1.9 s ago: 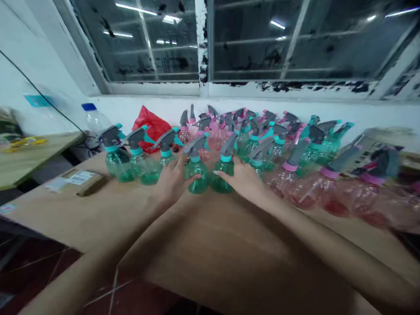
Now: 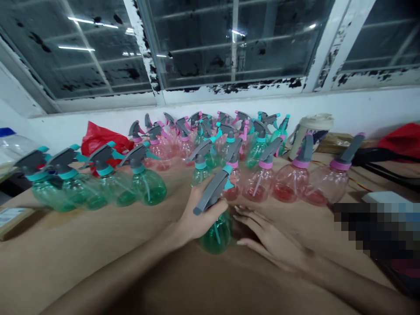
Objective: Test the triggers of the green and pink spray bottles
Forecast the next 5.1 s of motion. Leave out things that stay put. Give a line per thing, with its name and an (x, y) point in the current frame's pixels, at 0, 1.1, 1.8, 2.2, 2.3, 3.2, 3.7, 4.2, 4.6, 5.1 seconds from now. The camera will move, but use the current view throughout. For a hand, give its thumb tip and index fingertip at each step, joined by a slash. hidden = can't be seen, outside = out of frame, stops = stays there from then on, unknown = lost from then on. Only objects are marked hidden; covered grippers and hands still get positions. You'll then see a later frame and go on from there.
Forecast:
left hand: (223, 200)/(225, 198) (224, 199)/(231, 191) (224, 201)/(232, 192) (223, 202)/(231, 195) unknown
right hand: (240, 241)/(234, 216) (242, 238)/(233, 217) (245, 236)/(235, 217) stops

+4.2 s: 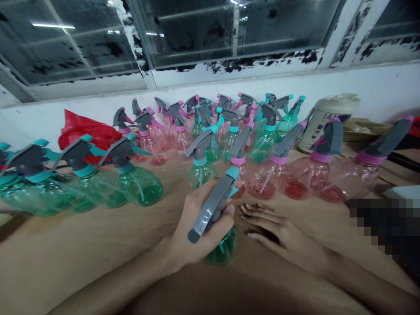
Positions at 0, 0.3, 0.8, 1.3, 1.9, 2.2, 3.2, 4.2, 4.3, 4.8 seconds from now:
green spray bottle: (219, 227) (219, 228) (218, 228) (219, 228) (219, 228) (219, 228) (218, 224) (161, 221) (159, 212) (170, 182)
left hand: (231, 206)/(236, 203) (231, 206)/(238, 200) (231, 206)/(233, 204) (231, 205)/(236, 198) (231, 205)/(236, 195) (231, 205)/(238, 193) (239, 212)/(234, 183) (162, 224)/(156, 208) (159, 214)/(152, 200) (170, 181)/(162, 163)
right hand: (252, 237)/(239, 220) (252, 238)/(239, 221) (252, 237)/(239, 220) (251, 237)/(240, 220) (252, 237)/(240, 220) (252, 237)/(240, 219) (252, 237)/(240, 219) (209, 191)/(210, 172) (201, 185)/(210, 163) (192, 176)/(209, 161)

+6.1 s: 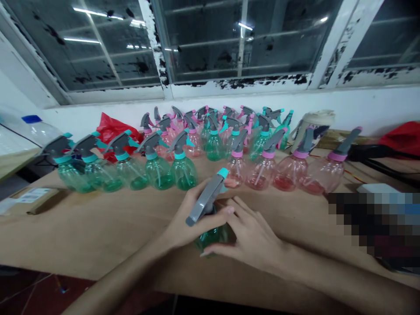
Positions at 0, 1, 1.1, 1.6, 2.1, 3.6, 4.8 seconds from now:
green spray bottle: (211, 220) (226, 200) stops
left hand: (234, 208)/(235, 184) (235, 187)/(242, 186) (235, 183)/(245, 179) (238, 183)/(242, 179) (238, 181)/(239, 180) (235, 182)/(241, 177) (234, 181)/(240, 181)
right hand: (202, 256)/(209, 210) (249, 225)/(241, 207) (249, 225)/(241, 208) (250, 226)/(241, 208) (250, 225)/(241, 206) (251, 224)/(245, 205) (252, 222)/(246, 204)

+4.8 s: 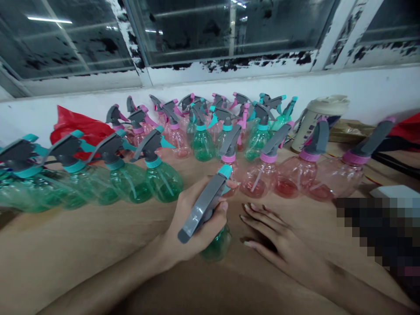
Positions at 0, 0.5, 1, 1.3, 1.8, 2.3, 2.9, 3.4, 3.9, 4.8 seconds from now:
green spray bottle: (212, 226) (212, 226) (210, 228) (212, 227) (212, 227) (211, 227) (212, 227) (214, 228) (198, 200) (194, 173)
left hand: (223, 204)/(231, 205) (223, 205)/(231, 205) (221, 207)/(228, 207) (223, 207)/(237, 192) (224, 205)/(238, 192) (221, 209)/(228, 208) (228, 207)/(233, 191) (235, 219)/(230, 203) (177, 231)/(172, 199) (173, 234)/(178, 224)
right hand: (249, 244)/(241, 218) (249, 244)/(242, 218) (249, 245)/(241, 219) (249, 244)/(241, 218) (249, 244)/(241, 219) (250, 244)/(241, 219) (249, 244)/(242, 219) (217, 259)/(230, 224) (196, 220)/(207, 190) (194, 186)/(202, 160)

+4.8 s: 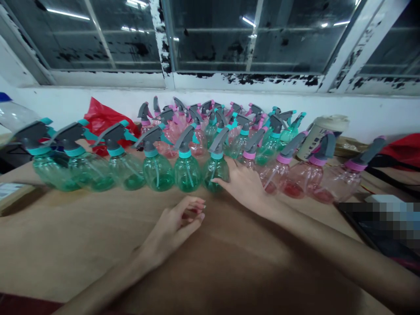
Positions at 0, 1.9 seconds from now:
pink spray bottle: (248, 163) (256, 172)
left hand: (202, 214)/(204, 207) (229, 176)/(209, 164)
right hand: (216, 178)/(224, 156) (249, 177)/(262, 166)

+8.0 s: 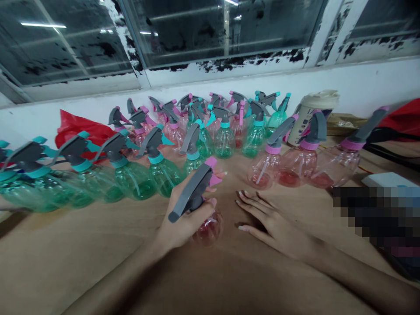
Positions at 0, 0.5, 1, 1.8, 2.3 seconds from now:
right hand: (243, 229)/(236, 201) (243, 229)/(236, 202) (243, 228)/(236, 201) (243, 230)/(235, 202) (243, 239)/(236, 205)

